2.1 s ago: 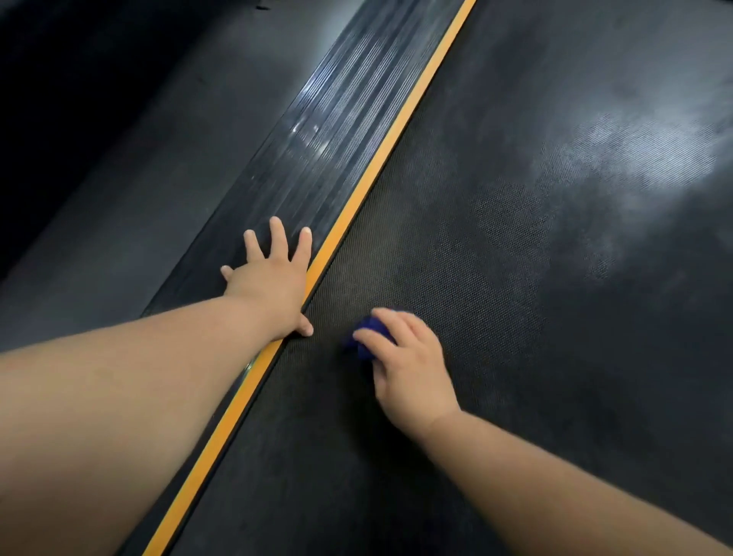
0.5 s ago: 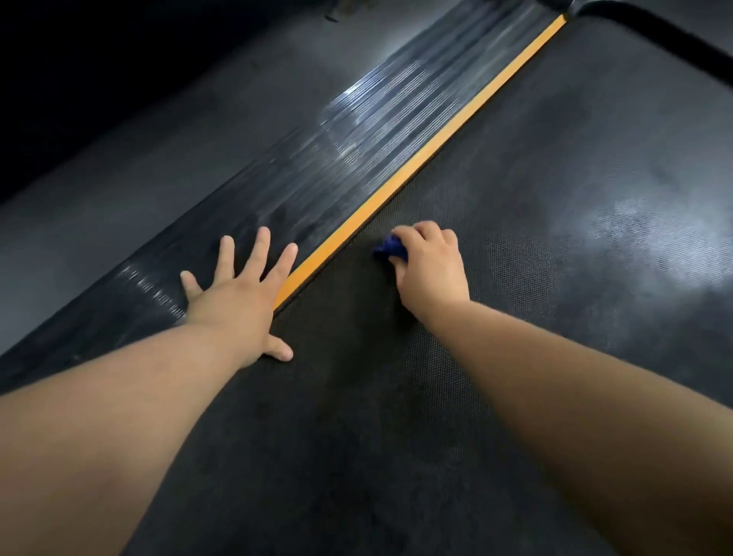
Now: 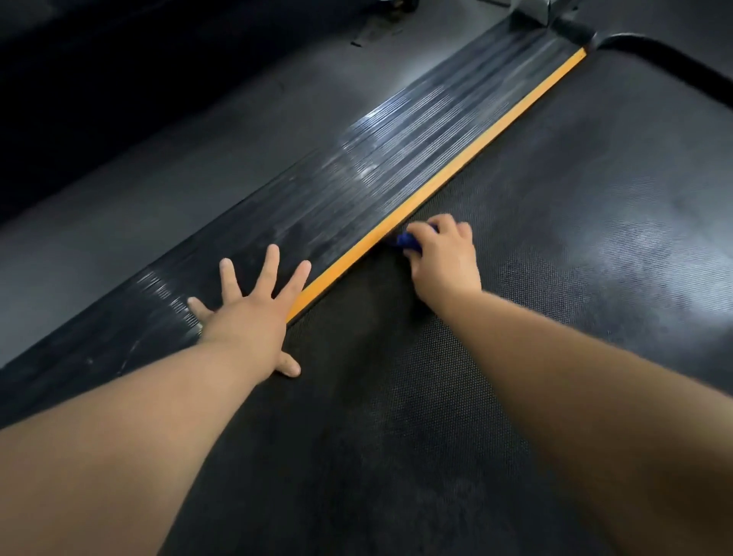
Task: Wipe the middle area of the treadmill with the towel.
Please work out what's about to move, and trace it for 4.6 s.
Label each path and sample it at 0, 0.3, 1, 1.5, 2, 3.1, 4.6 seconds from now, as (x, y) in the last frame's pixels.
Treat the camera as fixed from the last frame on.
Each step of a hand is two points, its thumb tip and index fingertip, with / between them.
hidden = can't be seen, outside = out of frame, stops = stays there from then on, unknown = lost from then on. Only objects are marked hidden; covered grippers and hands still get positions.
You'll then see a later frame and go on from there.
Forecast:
blue towel: (409, 241) (387, 279) (372, 275) (370, 288) (397, 282) (306, 322) (309, 356)
left hand: (300, 370)/(305, 258) (299, 372)/(304, 256) (300, 372)/(308, 256) (271, 429)/(272, 301) (269, 427)/(272, 300) (270, 425)/(270, 298) (270, 421)/(262, 303)
right hand: (408, 247)/(410, 231) (379, 285)/(384, 262) (370, 287)/(372, 263) (365, 304)/(368, 277) (393, 292)/(401, 269) (304, 331)/(315, 303) (306, 363)/(310, 328)

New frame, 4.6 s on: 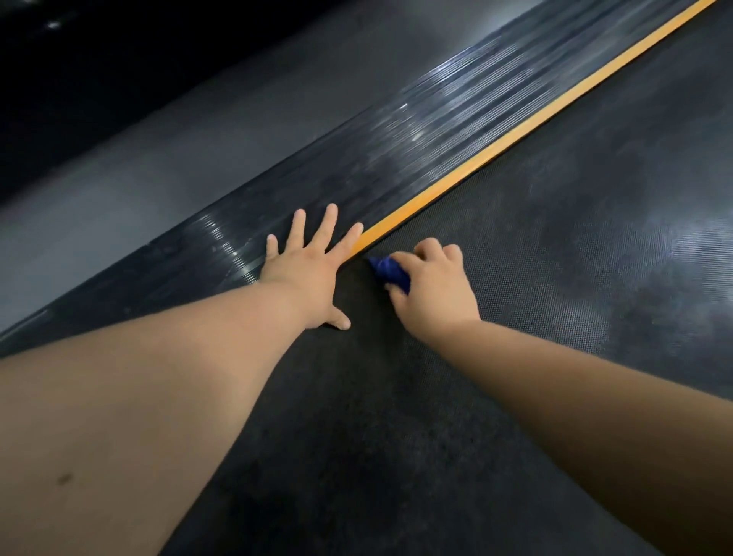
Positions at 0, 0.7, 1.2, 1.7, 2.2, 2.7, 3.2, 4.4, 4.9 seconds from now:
blue towel: (391, 272) (440, 240) (412, 247) (389, 258) (382, 270) (369, 282) (399, 260) (264, 342) (287, 323)
left hand: (352, 321)/(356, 218) (305, 345)/(320, 237) (283, 355)/(313, 249) (287, 354)/(317, 248) (287, 355)/(321, 247) (272, 358)/(313, 245) (245, 367)/(299, 252) (245, 363)/(273, 252) (229, 374)/(272, 257)
right hand: (388, 276)/(393, 248) (454, 252)/(438, 224) (415, 255)/(410, 230) (386, 268)/(394, 236) (381, 279)/(391, 248) (368, 290)/(376, 263) (395, 272)/(410, 249) (256, 348)/(267, 310) (274, 328)/(300, 295)

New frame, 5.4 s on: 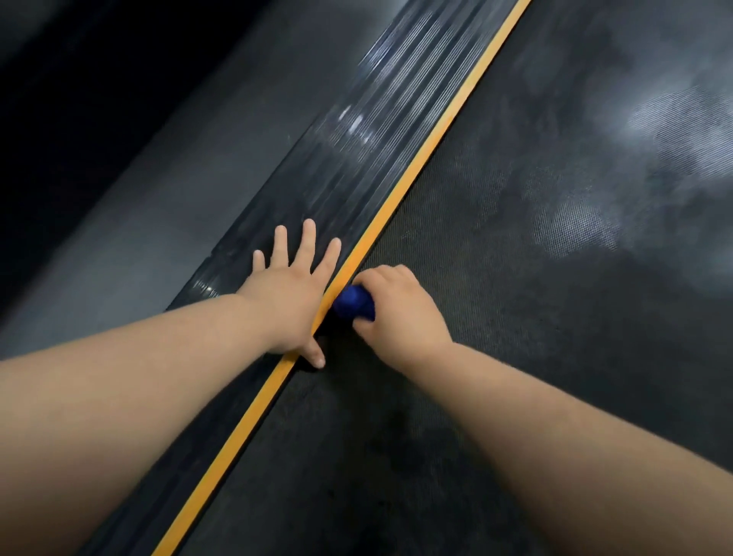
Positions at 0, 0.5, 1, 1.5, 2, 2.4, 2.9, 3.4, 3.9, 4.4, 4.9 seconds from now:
blue towel: (354, 303) (364, 295) (417, 275) (432, 314) (444, 291) (475, 293) (494, 290) (498, 357) (520, 314) (575, 312) (595, 319)
left hand: (326, 363)/(334, 235) (329, 362)/(333, 234) (345, 370)/(355, 246) (386, 379)/(398, 263) (388, 379)/(396, 268) (419, 364)/(415, 258) (416, 374)/(412, 260) (418, 379)/(407, 262) (414, 373)/(416, 255) (497, 423)/(505, 312) (477, 411)/(493, 314)
right hand: (359, 308)/(355, 279) (380, 293)/(366, 267) (426, 284)/(419, 256) (442, 331)/(441, 298) (449, 302)/(449, 271) (476, 302)/(483, 272) (487, 302)/(494, 275) (511, 369)/(513, 330) (525, 327)/(533, 303) (580, 324)/(592, 305) (602, 332)/(603, 307)

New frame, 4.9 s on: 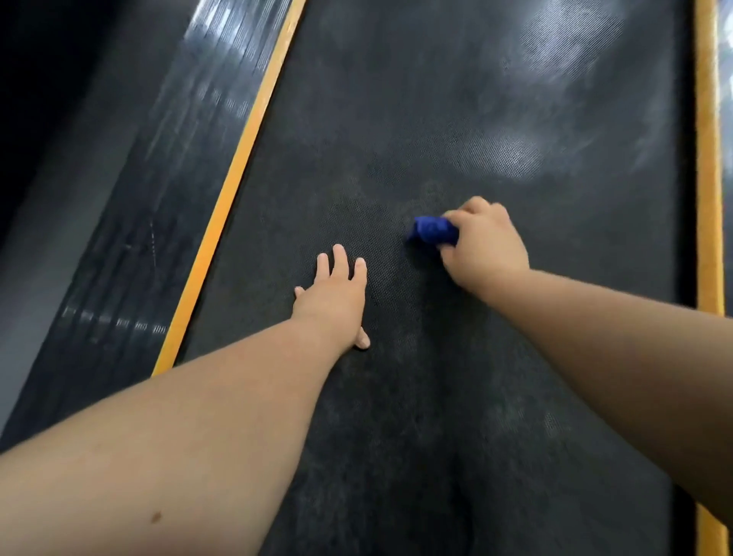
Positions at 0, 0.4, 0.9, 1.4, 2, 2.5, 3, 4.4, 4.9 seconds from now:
blue towel: (435, 230) (448, 279) (427, 244) (421, 208) (440, 216) (481, 231) (517, 264) (572, 306) (578, 318)
left hand: (362, 342)/(356, 255) (385, 345)/(360, 252) (403, 304)/(369, 215) (402, 304)/(369, 213) (403, 299)/(371, 210) (495, 259)/(488, 191) (516, 277)/(533, 245) (553, 317)/(593, 288) (547, 328)/(600, 300)
right hand: (441, 239)/(441, 218) (460, 281)/(453, 259) (435, 246)/(433, 224) (428, 210)/(426, 185) (441, 229)/(442, 185) (577, 349)/(585, 252) (575, 349)/(588, 249) (699, 305)/(730, 261) (694, 306)/(724, 264)

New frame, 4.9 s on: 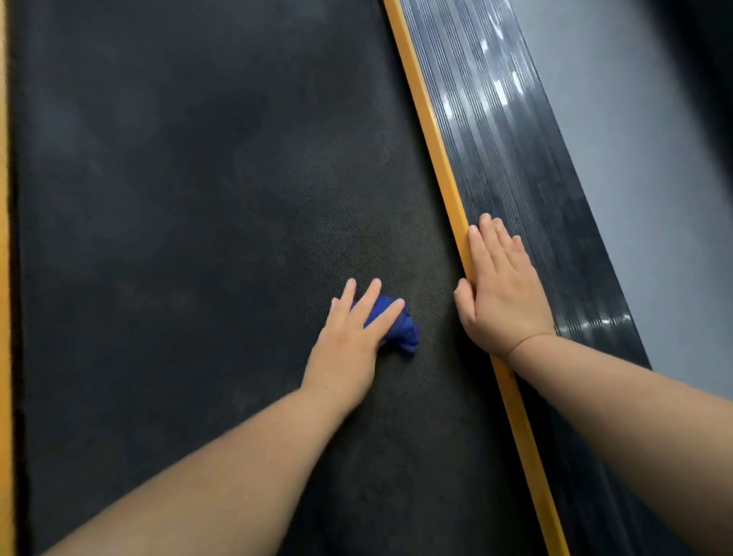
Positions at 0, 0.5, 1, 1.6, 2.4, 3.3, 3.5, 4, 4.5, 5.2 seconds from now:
blue towel: (389, 322) (382, 290) (399, 275) (410, 253) (416, 309) (401, 301) (392, 302) (399, 283) (392, 255) (410, 314)
left hand: (372, 341)/(397, 301) (379, 328)/(399, 294) (385, 281)/(401, 260) (389, 257)/(404, 239) (403, 333)/(424, 312) (355, 360)/(342, 253) (354, 359)/(342, 252) (352, 359)/(343, 253) (352, 358)/(343, 252) (355, 371)/(335, 277)
right hand: (461, 278)/(475, 225) (461, 277)/(475, 224) (459, 279)/(473, 224) (460, 279)/(473, 225) (466, 285)/(475, 227) (424, 316)/(413, 282) (424, 317)/(418, 302) (426, 309)/(424, 290) (402, 261)/(398, 239) (426, 321)/(422, 298)

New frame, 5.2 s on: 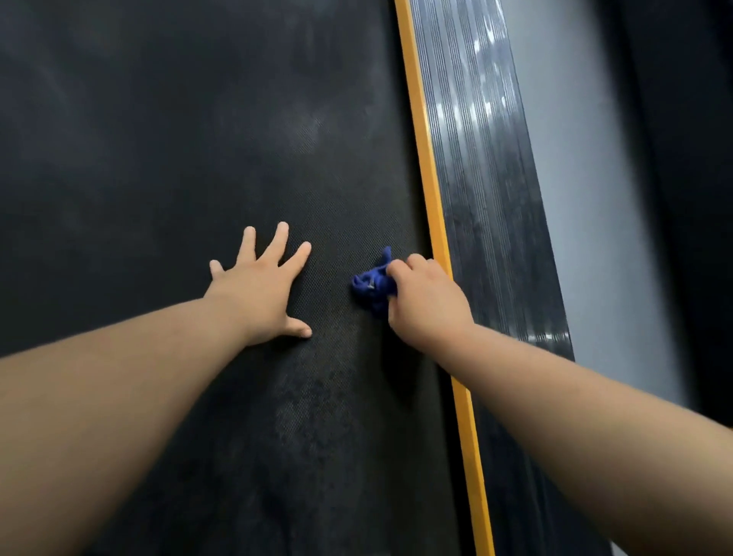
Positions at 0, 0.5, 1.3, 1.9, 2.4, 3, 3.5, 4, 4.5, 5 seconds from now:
blue towel: (376, 285) (373, 239) (379, 292) (366, 390) (354, 406) (303, 408) (280, 401) (304, 345) (283, 332) (228, 335)
left hand: (315, 334)/(307, 240) (287, 393)/(286, 280) (280, 396)/(293, 286) (283, 399)/(294, 285) (274, 408)/(280, 303) (207, 433)/(216, 314) (209, 434)/(209, 316) (188, 440)/(174, 318) (153, 433)/(141, 322) (108, 431)/(111, 327)
right hand: (391, 293)/(390, 272) (389, 243)/(391, 224) (401, 304)/(394, 285) (378, 403)/(378, 380) (364, 425)/(362, 404) (316, 422)/(312, 404) (295, 409)/(290, 394) (309, 348)/(307, 336) (286, 331)/(283, 318) (227, 339)/(225, 308)

